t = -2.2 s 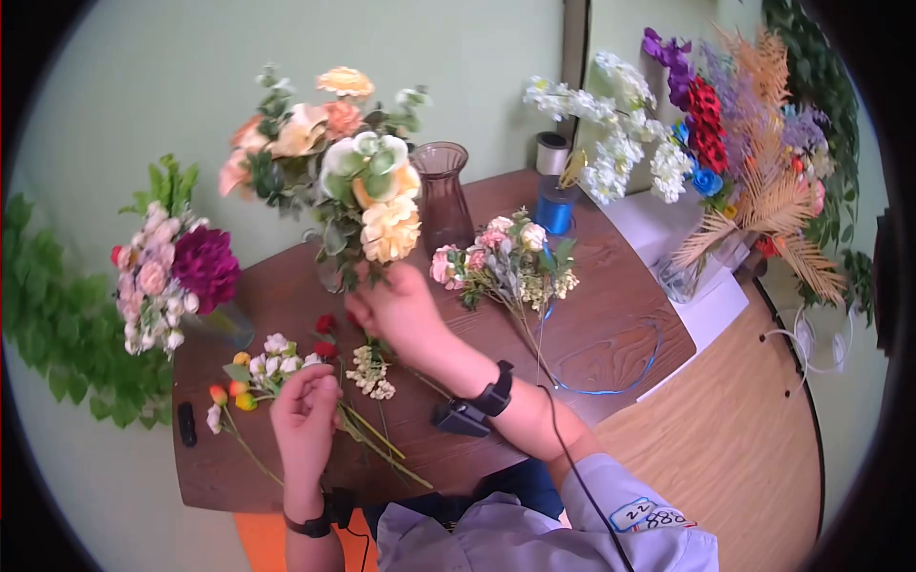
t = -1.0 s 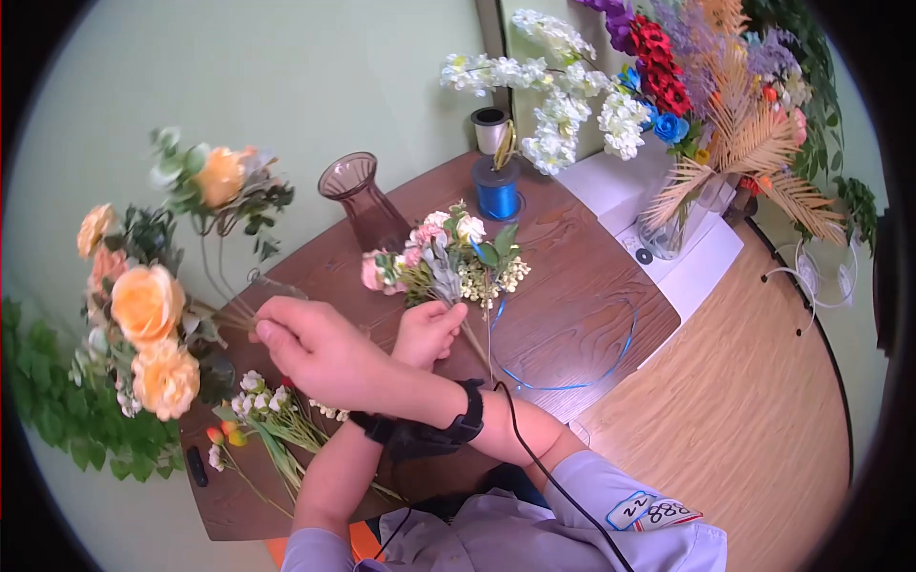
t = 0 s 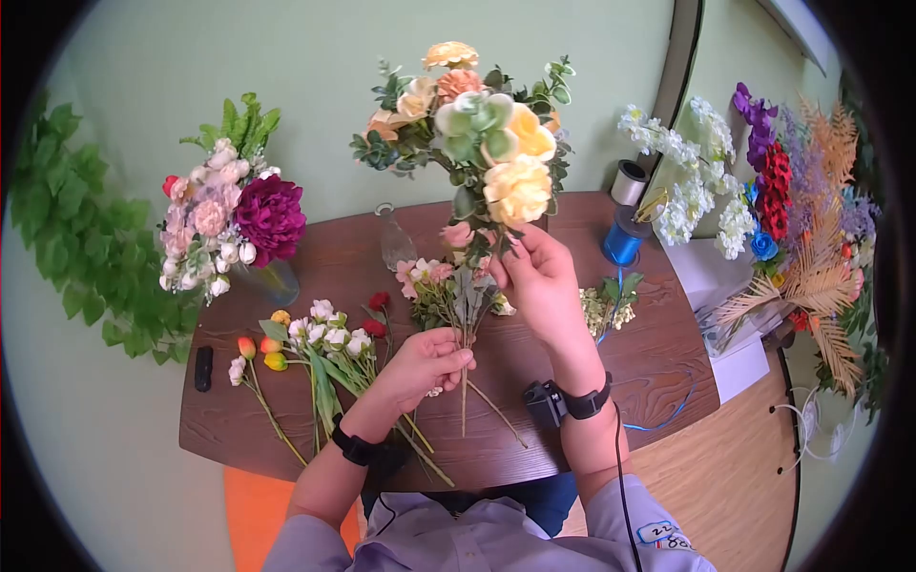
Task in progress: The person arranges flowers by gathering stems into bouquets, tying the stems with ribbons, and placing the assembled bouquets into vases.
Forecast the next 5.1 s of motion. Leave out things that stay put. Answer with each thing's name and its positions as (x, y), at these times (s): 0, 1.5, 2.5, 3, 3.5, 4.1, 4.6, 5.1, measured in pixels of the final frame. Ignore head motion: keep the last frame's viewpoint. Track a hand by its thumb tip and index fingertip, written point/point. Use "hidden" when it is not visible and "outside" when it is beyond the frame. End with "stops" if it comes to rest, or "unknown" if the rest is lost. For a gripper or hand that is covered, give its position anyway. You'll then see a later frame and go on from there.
peach and yellow rose bouquet: (472, 140) (540, 115) (532, 119) (523, 115) (531, 116) (533, 117) (510, 125) (527, 120)
pink rose and carnation bunch: (455, 279) (366, 175) (373, 183) (368, 171) stops
red flower with yellow center: (375, 327) (375, 327) (375, 327) (375, 327) hidden hidden hidden (266, 190)
left hand: (469, 353)/(473, 346) (384, 218)/(385, 208) (383, 213)/(381, 206) (383, 221)/(380, 209) (391, 328)/(370, 324) (379, 339)/(368, 337) (390, 362)/(378, 361) (332, 224)/(329, 220)
right hand: (506, 233)/(488, 245) (538, 227)/(515, 233) (530, 229)/(507, 233) (526, 233)/(503, 235) (526, 239)/(502, 235) (529, 231)/(506, 240) (520, 234)/(498, 243) (522, 234)/(499, 238)

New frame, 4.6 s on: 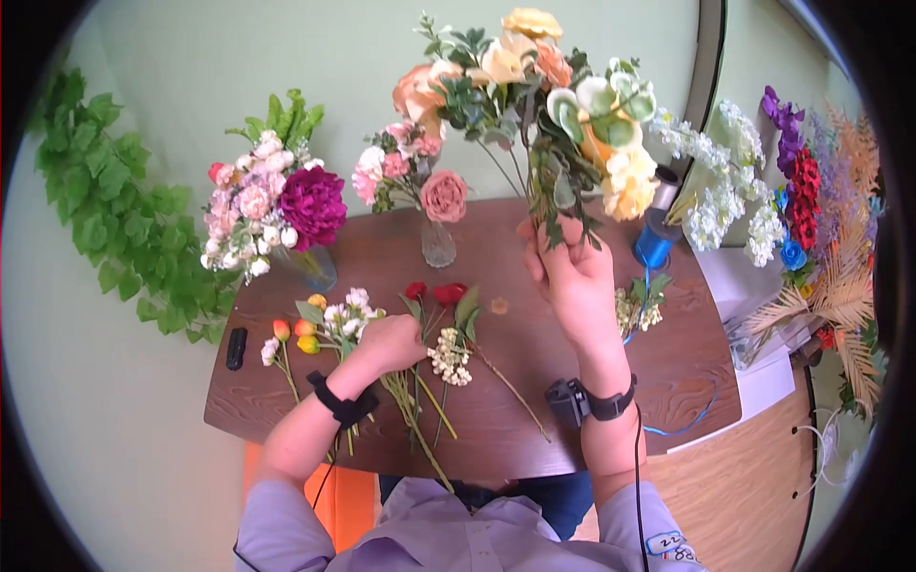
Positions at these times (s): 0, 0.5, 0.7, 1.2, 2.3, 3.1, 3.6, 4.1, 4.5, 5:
peach and yellow rose bouquet: (537, 122) (552, 117) (544, 116) (543, 117) (563, 112) (551, 113) (560, 121) (533, 122) (539, 121) (545, 117)
red flower with yellow center: hidden (308, 177) (320, 154) (363, 153) (423, 106) (421, 154) stops
ruffled yellow flower: (316, 302) (316, 302) (316, 302) (316, 302) (316, 302) (316, 302) (316, 302) (316, 302) (379, 246) (397, 232)
yellow tulip: (308, 345) (308, 345) (308, 345) (308, 345) (308, 345) (308, 345) (308, 345) (308, 345) (318, 288) (365, 246)
left hand: (420, 349)/(408, 348) (371, 210)/(369, 207) (371, 180)/(365, 173) (398, 173)/(393, 179) (415, 161)/(406, 171) (418, 188)/(412, 187) (427, 336)/(414, 334) (336, 358)/(329, 368) (366, 325)/(363, 330) (357, 285)/(352, 282)

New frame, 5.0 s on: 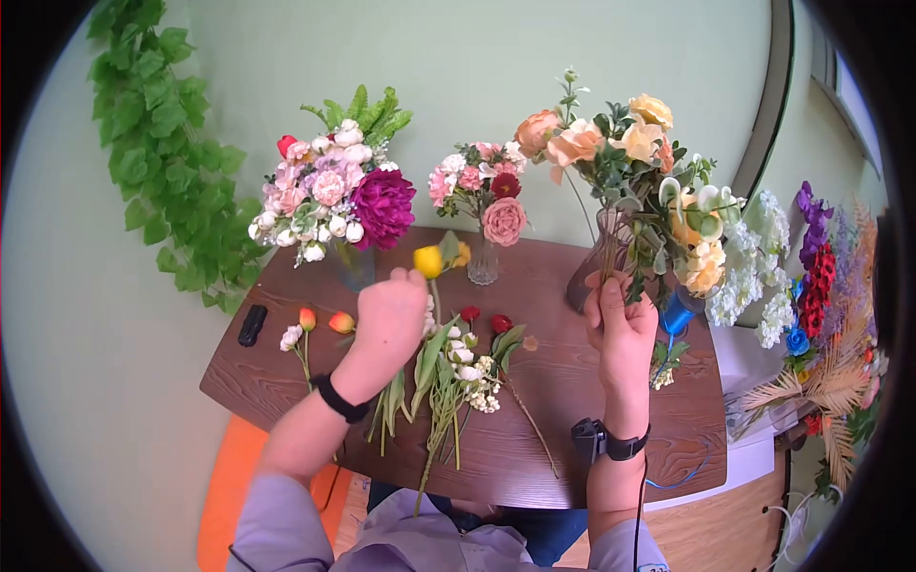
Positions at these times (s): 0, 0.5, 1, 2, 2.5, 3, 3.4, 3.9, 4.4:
peach and yellow rose bouquet: (637, 189) (624, 188) (609, 188) (636, 186) (621, 189) stops
ruffled yellow flower: (458, 253) (473, 213) (405, 168) (479, 139) (497, 120) (501, 111) (498, 151) (464, 191) (457, 187)
yellow tulip: (428, 260) (469, 265) hidden hidden hidden hidden hidden hidden hidden
left hand: (414, 296)/(410, 292) (422, 287)/(410, 289) (456, 200)/(453, 205) (481, 184)/(473, 189) (476, 188)/(477, 187) (481, 179)/(479, 179) (483, 183)/(477, 183) (478, 206)/(467, 210) (474, 208)/(468, 207)

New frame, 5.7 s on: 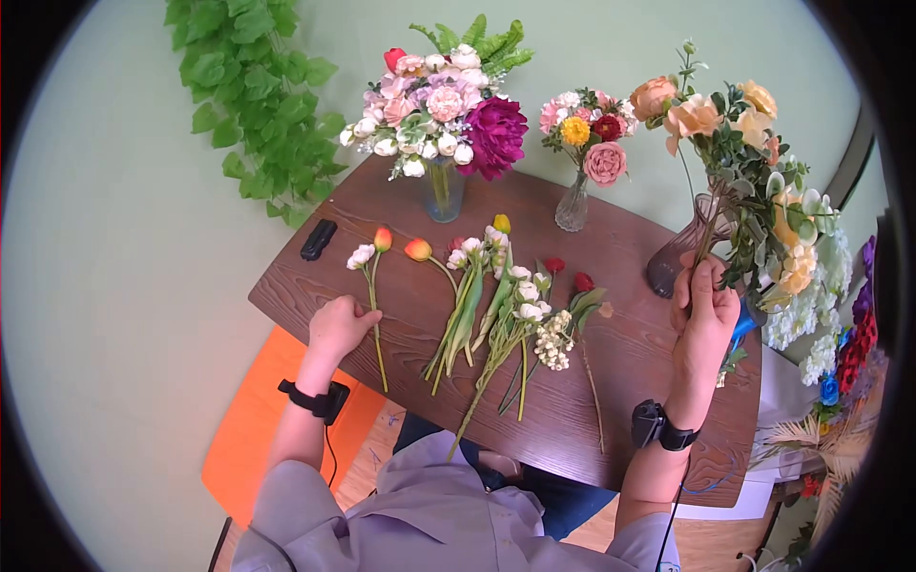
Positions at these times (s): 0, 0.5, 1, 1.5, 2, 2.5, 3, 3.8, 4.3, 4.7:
peach and yellow rose bouquet: (733, 179) (767, 175) (762, 181) (766, 190) (758, 197) (801, 230) (810, 213) (802, 255) (781, 278) (788, 273)
orange tulip: (382, 239) (404, 243) (377, 226) (469, 245) (474, 261) (474, 261) (474, 261) hidden hidden hidden
cream berry sprig with leaves: (554, 340) (554, 340) (554, 340) (554, 340) (554, 340) (578, 305) (547, 207) (499, 114) (504, 109) (527, 105)
left hand: (374, 318)/(355, 322) (419, 320)/(404, 322) (413, 317)/(403, 324) (444, 341)/(432, 339) (581, 400)/(558, 402) (596, 362)/(590, 367) (610, 281)/(609, 276) (576, 139)/(567, 139) (578, 137)/(571, 138) (587, 151)/(579, 138)
right hand: (706, 261)/(688, 258) (722, 261)/(704, 260) (718, 262)/(700, 262) (717, 261)/(697, 260) (708, 278)/(701, 268) (748, 284)/(735, 277) (757, 281)/(741, 277) (748, 276)/(735, 268) stops

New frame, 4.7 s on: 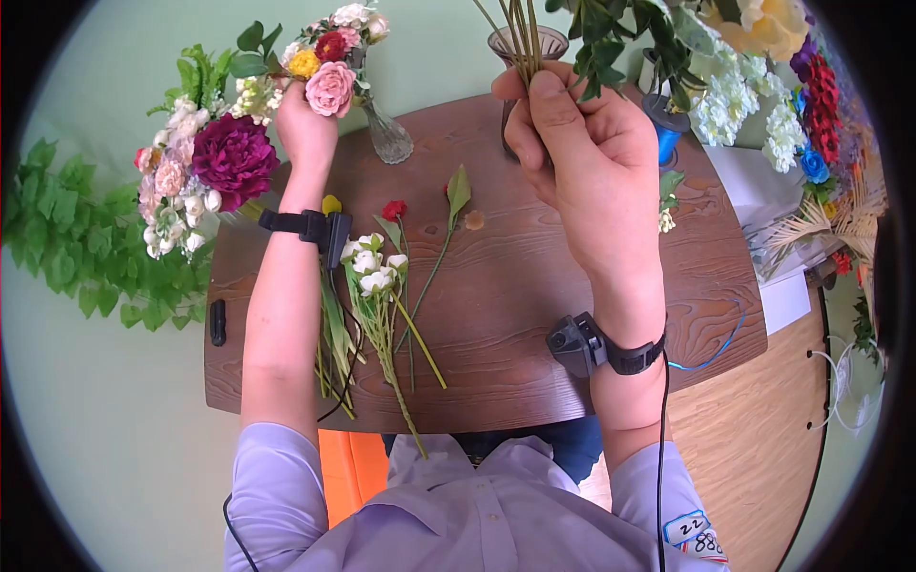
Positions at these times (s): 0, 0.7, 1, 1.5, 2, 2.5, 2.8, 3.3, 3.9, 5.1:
peach and yellow rose bouquet: (630, 31) outside outside outside outside outside outside outside outside outside
cream berry sprig with leaves: (255, 97) (277, 66) (275, 58) (287, 59) (281, 58) (256, 48) (252, 52) (281, 45) (309, 89) (329, 117)
left hand: (333, 88)/(318, 82) (353, 78)/(327, 78) (354, 74)/(329, 66) (347, 72)/(335, 69) (353, 76)/(330, 67) (323, 56)/(312, 56) (322, 53)/(316, 56) (337, 63)/(333, 66) (375, 108)/(365, 111) (388, 143)/(383, 138)
right hand: (540, 81)/(505, 98) (518, 94)/(482, 102) (519, 93)/(487, 105) (505, 96)/(475, 111) (513, 94)/(482, 103) (514, 95)/(478, 104) (518, 96)/(481, 105) (519, 94)/(482, 103) (516, 98)/(483, 106) (507, 103)/(475, 107)

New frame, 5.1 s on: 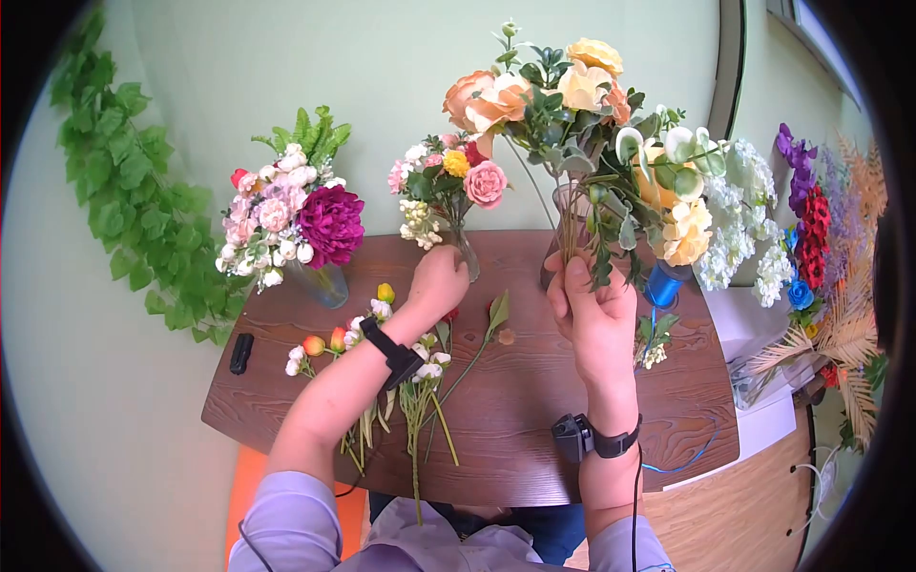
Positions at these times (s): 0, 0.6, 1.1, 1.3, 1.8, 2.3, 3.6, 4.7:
peach and yellow rose bouquet: (580, 143) (598, 145) (611, 153) (643, 151) (605, 174) (599, 290) (567, 302) (548, 311)
white ranunculus bunch: (429, 357) (429, 357) (425, 347) (424, 338) (424, 296) (499, 229) (523, 275) (472, 280)
left hand: (457, 258)/(453, 252) (421, 452)/(385, 449) (426, 438)/(405, 445) (420, 434)/(404, 441) (425, 422)/(409, 420) (492, 352)/(479, 348) (500, 353)/(508, 345) (485, 347)/(483, 344)
right hand: (572, 266)/(553, 263) (577, 264)/(556, 265) (582, 261)/(563, 260) (588, 255)/(569, 256) (557, 264)/(544, 269) (518, 364)/(526, 335) (511, 354)/(506, 348) (500, 382)/(497, 354)

